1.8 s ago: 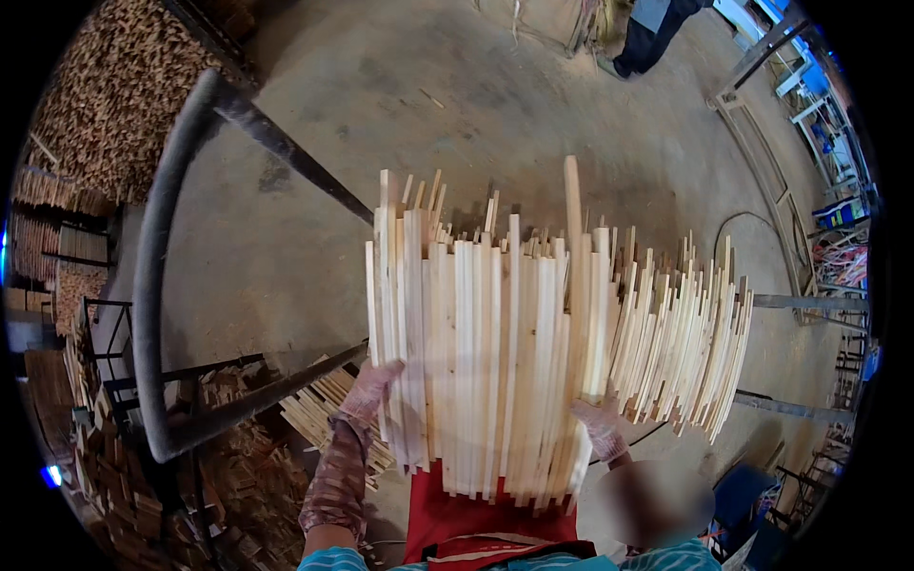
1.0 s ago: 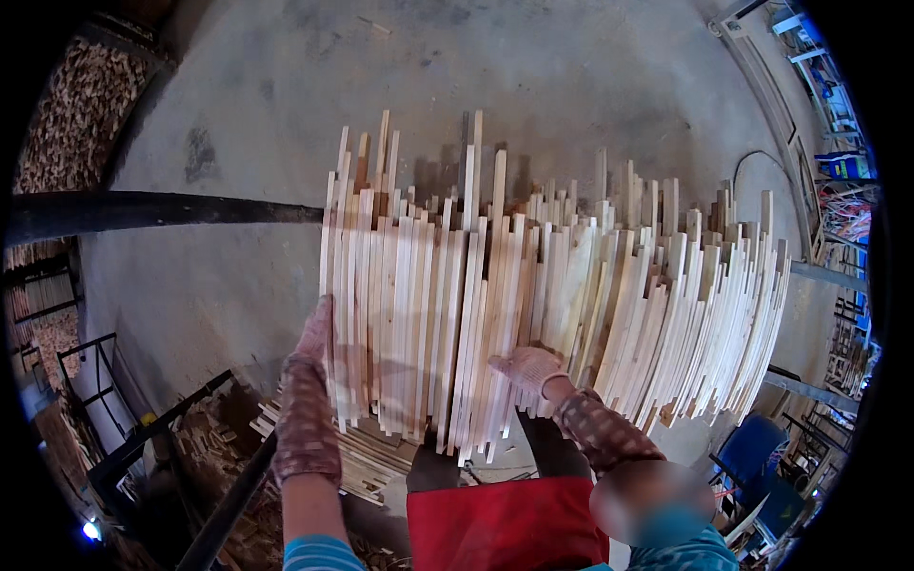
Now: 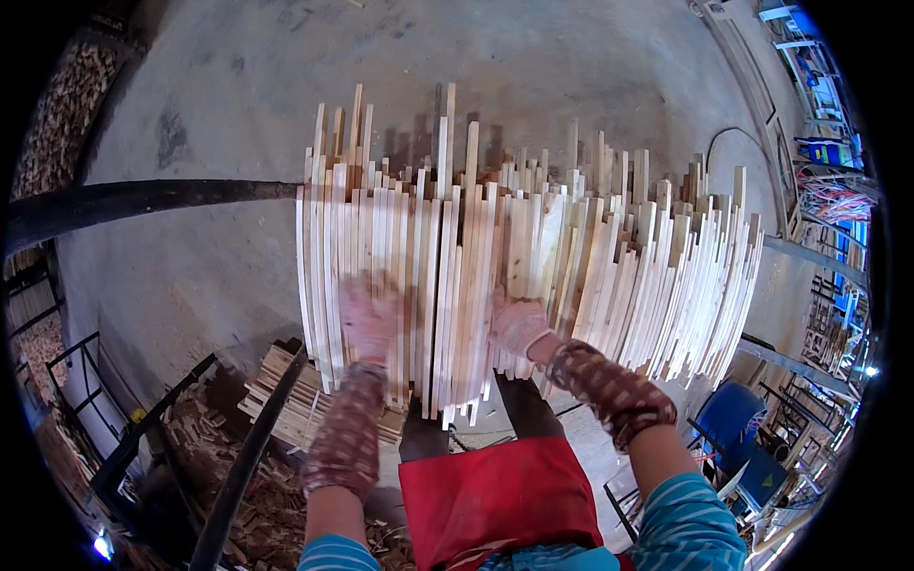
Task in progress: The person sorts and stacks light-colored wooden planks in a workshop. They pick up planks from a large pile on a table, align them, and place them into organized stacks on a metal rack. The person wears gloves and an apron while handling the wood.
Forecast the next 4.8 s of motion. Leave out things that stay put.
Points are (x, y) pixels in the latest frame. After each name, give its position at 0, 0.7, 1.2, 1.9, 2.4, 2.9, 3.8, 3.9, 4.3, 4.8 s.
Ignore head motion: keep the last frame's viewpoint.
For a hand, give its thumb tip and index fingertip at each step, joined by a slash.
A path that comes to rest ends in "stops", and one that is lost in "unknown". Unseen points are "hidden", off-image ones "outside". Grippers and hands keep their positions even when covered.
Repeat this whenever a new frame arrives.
single tan wooden slat: hidden hidden hidden (408, 271) (300, 268) (313, 262) (309, 262) (310, 265) (315, 255) (310, 224)
left hand: (397, 296)/(360, 272) (464, 311)/(431, 294) (473, 308)/(443, 290) (425, 282)/(398, 269) (319, 270)/(304, 260) (322, 269)/(312, 264) (317, 273)/(317, 263) (314, 272)/(316, 262) (313, 270)/(308, 265) (298, 224)/(300, 224)
right hand: (492, 328)/(504, 293) (493, 320)/(499, 316) (497, 313)/(499, 310) (499, 302)/(504, 302) (502, 302)/(503, 296) (512, 298)/(511, 293) (331, 181)/(317, 163) (333, 180)/(318, 162) (335, 186)/(324, 169) (332, 189)/(318, 171)

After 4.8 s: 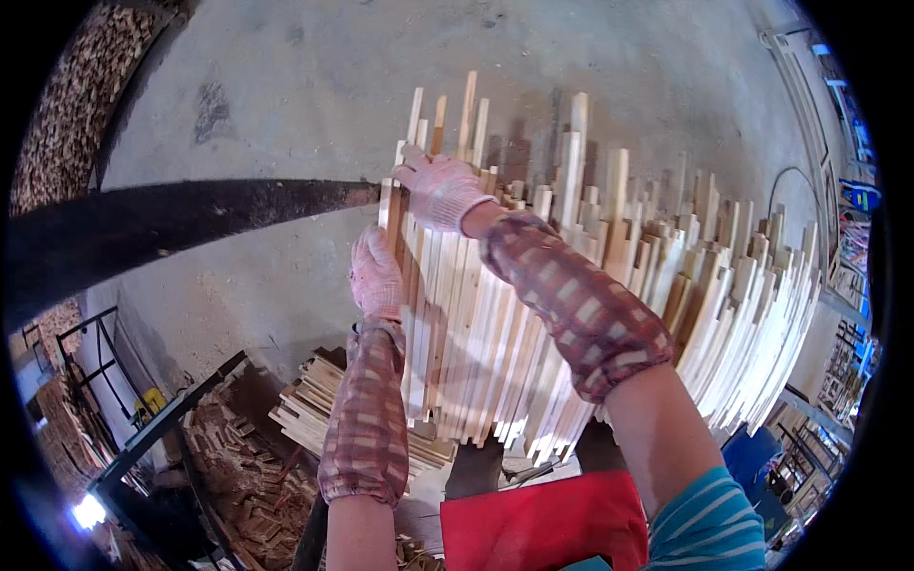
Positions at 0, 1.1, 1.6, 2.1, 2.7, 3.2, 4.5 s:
single tan wooden slat: (391, 236) (384, 245) (386, 234) (385, 247) (386, 304) (386, 304) hidden
left hand: (376, 235)/(373, 232) (382, 229)/(376, 226) (387, 233)/(378, 233) (382, 229)/(386, 233) (528, 335)/(496, 305) (589, 341)/(547, 324) (540, 349)/(514, 311)
right hand: (425, 196)/(405, 170) (383, 196)/(397, 190) (395, 202)/(401, 188) (413, 239)/(412, 207) (571, 453)/(555, 460) (566, 422)/(549, 419) (580, 459)/(569, 455)

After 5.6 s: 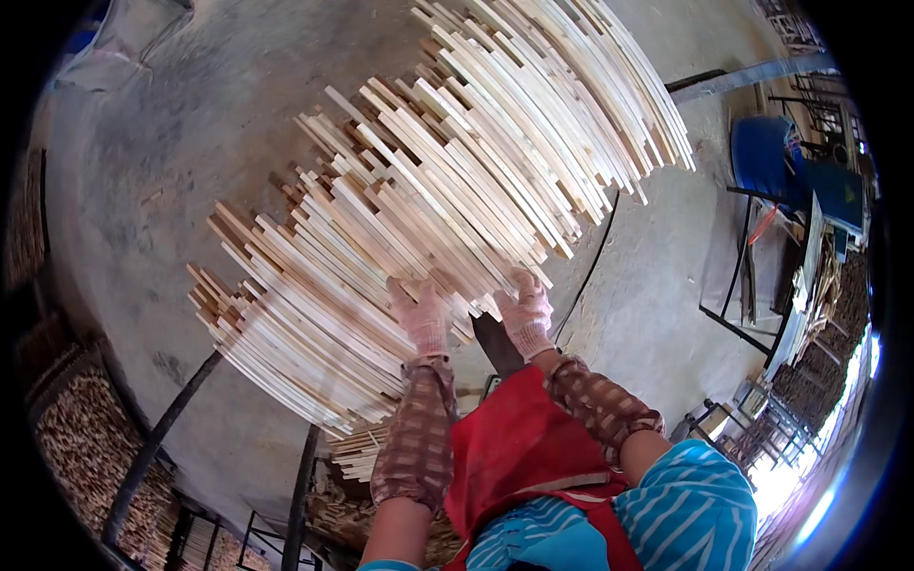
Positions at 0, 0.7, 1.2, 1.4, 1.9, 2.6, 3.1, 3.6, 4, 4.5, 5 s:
left hand: (422, 285)/(390, 280) (366, 308)/(322, 330) (342, 305)/(310, 308) (357, 326)/(355, 333) (484, 271)/(473, 278) (675, 223)/(664, 230) (749, 271)/(750, 268) (767, 335)/(768, 311) (766, 337)/(771, 321) (769, 335)/(771, 325) (759, 370)/(753, 365)
right hand: (505, 294)/(516, 277) (536, 310)/(544, 291) (522, 365)/(521, 363) (552, 381)/(551, 379) (603, 363)/(596, 362) (623, 397)/(617, 398) (624, 388)/(619, 386) (696, 431)/(692, 430) (737, 402)/(734, 399) (779, 360)/(784, 356) (779, 342)/(783, 335)

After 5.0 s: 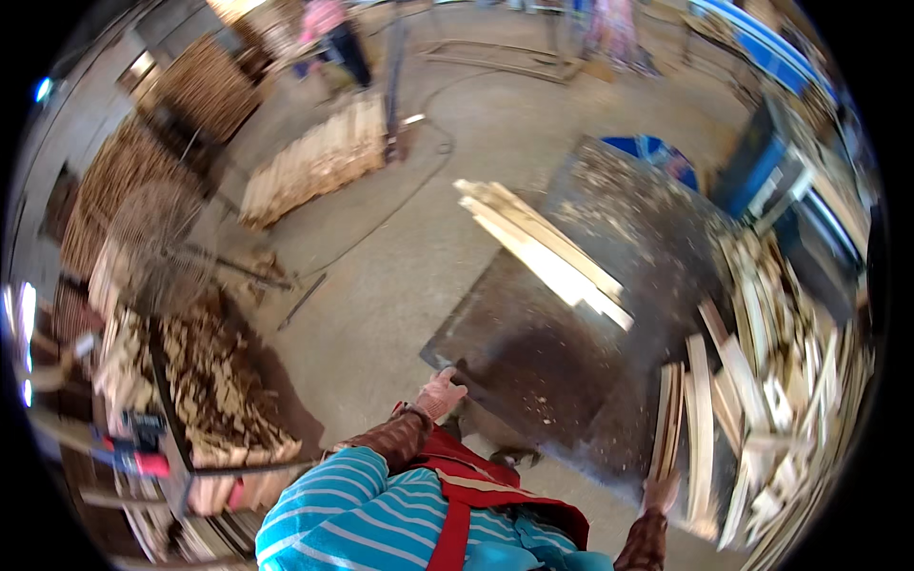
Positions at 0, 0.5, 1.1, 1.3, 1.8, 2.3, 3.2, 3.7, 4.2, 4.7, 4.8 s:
small bunch of narrow wooden slats: (667, 424) (624, 391) (372, 173) (309, 175) (263, 190) (259, 178) (290, 179) (291, 181) (294, 180) hidden hidden
left hand: (463, 392)/(449, 371) (381, 355)/(378, 354) (369, 212)/(375, 209) (332, 189)/(332, 194) (277, 187)/(281, 195) (266, 181)/(271, 188) (288, 183)/(285, 187) (289, 183)/(288, 189) (280, 200)/(280, 204) (291, 193)/(290, 198) (298, 193)/(298, 198)
right hand: (653, 477)/(672, 469) (586, 422)/(598, 428) (373, 209)/(385, 198) (322, 194)/(328, 182) (276, 193)/(276, 184) (261, 183)/(263, 176) (287, 190)/(297, 193) (285, 189)/(293, 194) (283, 186)/(291, 194) (319, 241)/(320, 246) (333, 239)/(333, 243)

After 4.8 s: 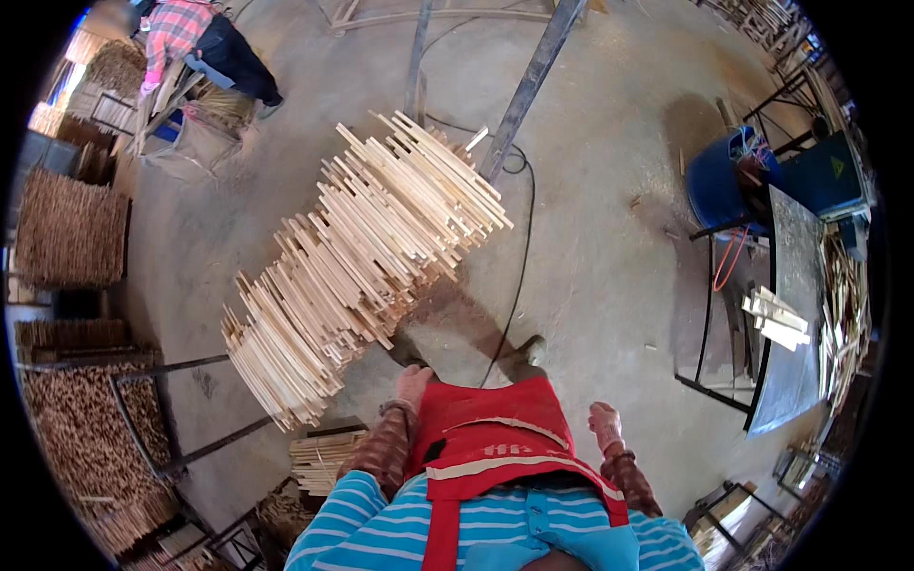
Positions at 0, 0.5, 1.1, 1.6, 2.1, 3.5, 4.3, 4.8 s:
left hand: (430, 368)/(429, 371) (477, 329)/(474, 338) (437, 338)/(433, 343) (427, 286)/(426, 294) (444, 273)/(435, 291) (310, 296)/(305, 315) (311, 287)/(305, 305) (309, 292)/(306, 307)
right hand: (591, 412)/(587, 413) (594, 434)/(594, 433) (576, 360)/(574, 360) (463, 275)/(473, 275) (464, 270)/(469, 268) (337, 238)/(331, 229) (334, 231)/(334, 219) (359, 283)/(338, 270)

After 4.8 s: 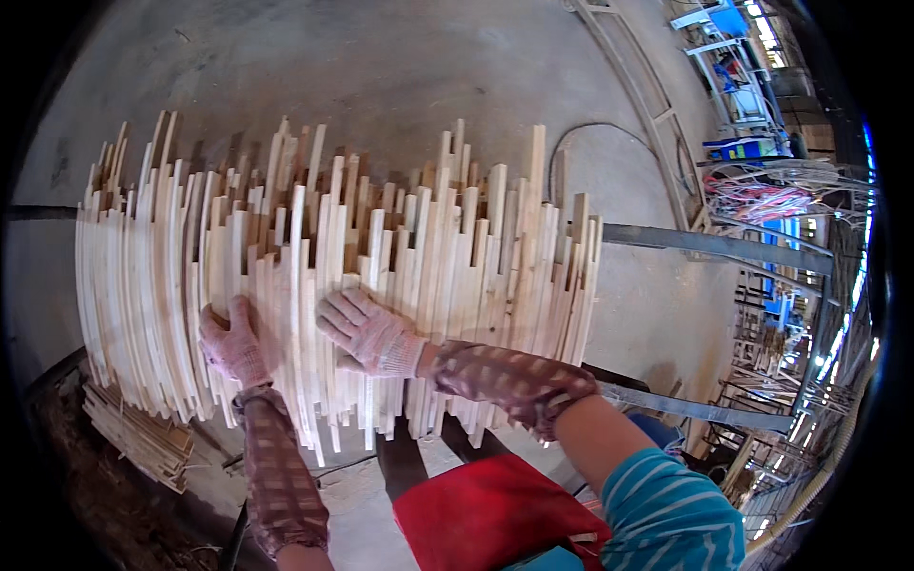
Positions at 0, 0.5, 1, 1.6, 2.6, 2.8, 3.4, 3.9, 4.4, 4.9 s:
left hand: (241, 297)/(218, 304) (249, 293)/(218, 296) (240, 288)/(214, 294) (319, 301)/(284, 280) (422, 521)/(421, 510) (462, 542)/(450, 543) (488, 527)/(490, 517) (555, 535)/(556, 536) outside outside
right hand: (339, 370)/(319, 318) (310, 242)/(333, 195) (325, 221)/(340, 191) (456, 458)/(461, 438) unknown

